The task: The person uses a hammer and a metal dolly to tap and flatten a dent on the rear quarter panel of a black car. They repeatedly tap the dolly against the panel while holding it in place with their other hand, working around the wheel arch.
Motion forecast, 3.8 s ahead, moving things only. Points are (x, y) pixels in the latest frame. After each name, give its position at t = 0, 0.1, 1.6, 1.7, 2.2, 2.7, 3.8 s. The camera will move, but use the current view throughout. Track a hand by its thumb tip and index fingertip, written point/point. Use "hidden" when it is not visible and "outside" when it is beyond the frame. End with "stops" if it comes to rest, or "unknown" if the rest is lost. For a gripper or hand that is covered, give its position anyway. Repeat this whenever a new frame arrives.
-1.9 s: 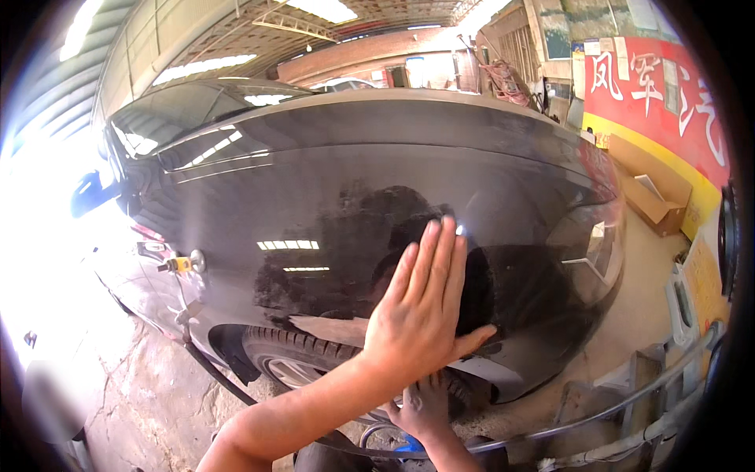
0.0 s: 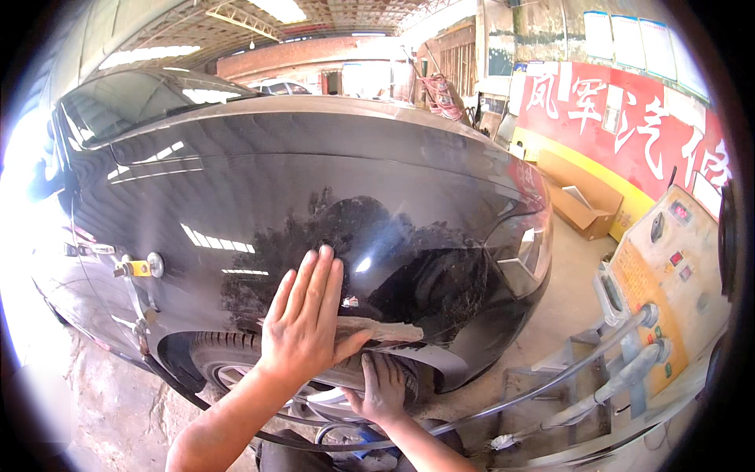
left hand: (369, 330)/(331, 265) (364, 345)/(326, 284) (362, 362)/(362, 338) (364, 365)/(377, 337) (289, 343)/(322, 325) (364, 345)/(412, 346) (283, 343)/(322, 328)

